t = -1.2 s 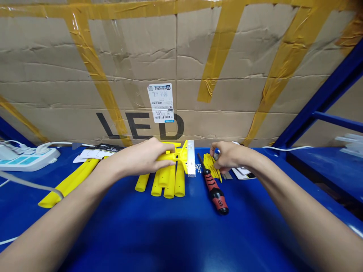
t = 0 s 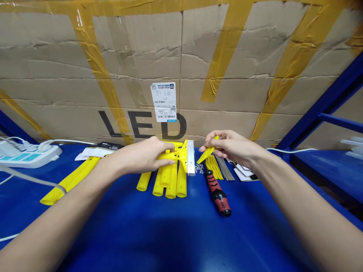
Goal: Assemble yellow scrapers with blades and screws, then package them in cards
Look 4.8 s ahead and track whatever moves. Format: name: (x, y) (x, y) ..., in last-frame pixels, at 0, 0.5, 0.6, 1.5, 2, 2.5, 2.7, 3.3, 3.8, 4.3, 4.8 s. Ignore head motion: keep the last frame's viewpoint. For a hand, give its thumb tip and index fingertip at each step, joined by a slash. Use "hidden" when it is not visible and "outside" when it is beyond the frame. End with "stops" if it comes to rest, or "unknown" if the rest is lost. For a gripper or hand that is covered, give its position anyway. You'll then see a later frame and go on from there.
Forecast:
yellow scraper with metal blade: (175, 156) (174, 156) (174, 156) (173, 156) (173, 156) (174, 158) (173, 158) (173, 155) (166, 152) stops
yellow blade clamp plate: (208, 151) (206, 145) (198, 152) (189, 156) (191, 157) (188, 160) (187, 159) (187, 158) (177, 156) (176, 158) (177, 160)
left hand: (175, 161)/(173, 158) (175, 161)/(171, 157) (174, 162)/(170, 159) (174, 161)/(174, 157) (180, 164)/(180, 155) (184, 169)/(166, 163) (185, 165)/(166, 162) (183, 159)/(163, 161) (175, 156)/(157, 160) (175, 158)/(157, 161) (175, 159)/(157, 162)
right hand: (200, 146)/(207, 143) (201, 148)/(206, 143) (196, 147)/(201, 146) (184, 154)/(192, 154) (185, 158)/(185, 154) (186, 163)/(186, 160) (186, 163)/(189, 160) (185, 160)/(188, 159) (199, 160)/(196, 159) (197, 162)/(193, 162) (198, 165)/(193, 163)

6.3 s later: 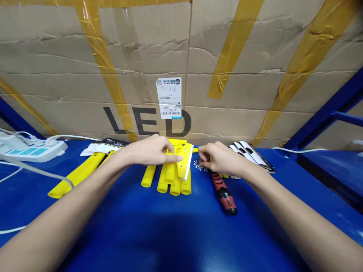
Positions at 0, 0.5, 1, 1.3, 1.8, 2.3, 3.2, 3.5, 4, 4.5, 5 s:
yellow scraper with metal blade: (172, 153) (173, 153) (171, 147) (171, 146) (178, 150) (193, 149) (163, 151) (163, 152) (161, 154) stops
yellow blade clamp plate: (184, 160) (184, 160) (182, 150) (181, 150) (191, 152) (200, 150) hidden hidden hidden hidden hidden
left hand: (181, 161)/(162, 161) (182, 160)/(162, 160) (179, 155)/(162, 158) (178, 153)/(162, 159) (187, 151)/(176, 154) (175, 156)/(200, 159) (168, 150)/(180, 133) (166, 151)/(179, 132) (175, 148)/(182, 137) stops
right hand: (204, 162)/(208, 162) (205, 160)/(206, 162) (187, 157)/(189, 168) (190, 162)/(194, 170) (189, 157)/(189, 154) (197, 151)/(200, 153) (202, 138)/(220, 155) (205, 155)/(205, 157) (200, 161)/(195, 159) (198, 162)/(194, 162) (203, 154)/(198, 157)

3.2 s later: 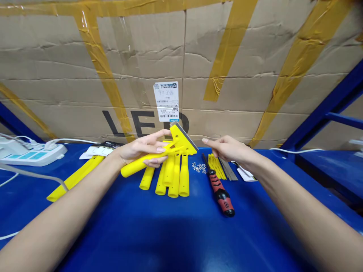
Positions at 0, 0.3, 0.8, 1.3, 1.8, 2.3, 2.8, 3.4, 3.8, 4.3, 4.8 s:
yellow scraper with metal blade: (161, 153) (161, 155) (159, 156) (158, 158) (158, 157) (158, 159) (158, 161) (159, 158) (159, 159) (160, 163) (160, 164)
small silver screw: hidden hidden hidden hidden (196, 155) (188, 155) (188, 157) hidden hidden hidden hidden
left hand: (166, 153)/(178, 135) (164, 154)/(177, 135) (172, 150)/(180, 139) (172, 152)/(179, 141) (170, 152)/(177, 140) (172, 153)/(181, 141) (173, 155)/(181, 144) (172, 153)/(177, 141) (173, 153)/(179, 142) (176, 158)/(182, 146) (178, 160)/(185, 147)
right hand: (200, 140)/(217, 157) (203, 157)/(203, 159) (198, 163)/(194, 161) (196, 164)/(192, 164) (201, 156)/(196, 159) (190, 154)/(189, 156) (187, 157)/(195, 156) (195, 155)/(198, 154) (199, 165)/(194, 165) (192, 154)/(189, 154) (187, 151)/(189, 152)

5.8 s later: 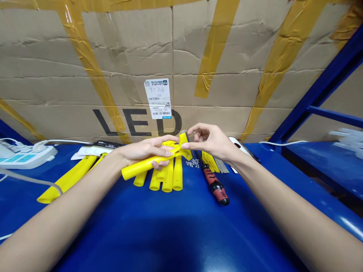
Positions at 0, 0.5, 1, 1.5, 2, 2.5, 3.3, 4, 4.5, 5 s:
yellow scraper with metal blade: (155, 161) (161, 165) (158, 165) (154, 161) (153, 163) (156, 168) (159, 170) (159, 173) (156, 168) (159, 173)
red and black screwdriver: (214, 184) (215, 185) (219, 176) (232, 154) (230, 156) (230, 155) (227, 150) (226, 154) (225, 151) (227, 151)
left hand: (174, 155)/(181, 145) (182, 152)/(183, 141) (178, 150)/(174, 141) (172, 146)/(168, 136) (173, 147)/(170, 137) (178, 153)/(171, 140) (182, 151)/(169, 141) (183, 152)/(169, 142) (181, 149)/(167, 140) (184, 152)/(170, 142)
right hand: (182, 148)/(187, 136) (203, 166)/(217, 168) (213, 170)/(218, 167) (227, 155)/(224, 149) (224, 158)/(221, 151) (227, 153)/(224, 149) (239, 142)/(233, 148) (244, 138)/(237, 150) (229, 151)/(228, 145) (243, 139)/(239, 145)

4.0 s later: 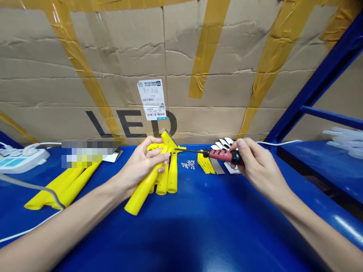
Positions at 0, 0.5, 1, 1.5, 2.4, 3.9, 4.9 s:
left hand: (175, 153)/(162, 143) (173, 151)/(160, 141) (176, 154)/(162, 144) (176, 154)/(162, 144) (173, 154)/(161, 144) (174, 155)/(161, 144) (175, 159)/(172, 151)
right hand: (236, 139)/(231, 151) (222, 153)/(221, 146) (235, 140)/(233, 146) (232, 147)/(231, 143) (229, 151)/(226, 140) (217, 160)/(215, 155) (231, 153)/(229, 148)

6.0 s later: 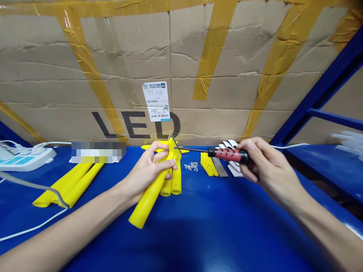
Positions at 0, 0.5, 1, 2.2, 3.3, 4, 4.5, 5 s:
yellow scraper with metal blade: (157, 182) (154, 179) (156, 182) (152, 178) (155, 183) (152, 182) (153, 182) (152, 188)
right hand: (244, 141)/(241, 151) (235, 152)/(234, 145) (247, 142)/(240, 151) (231, 157)/(230, 150) (240, 145)/(240, 147) (237, 147)/(234, 148) (239, 145)/(235, 153) (231, 162)/(231, 152)

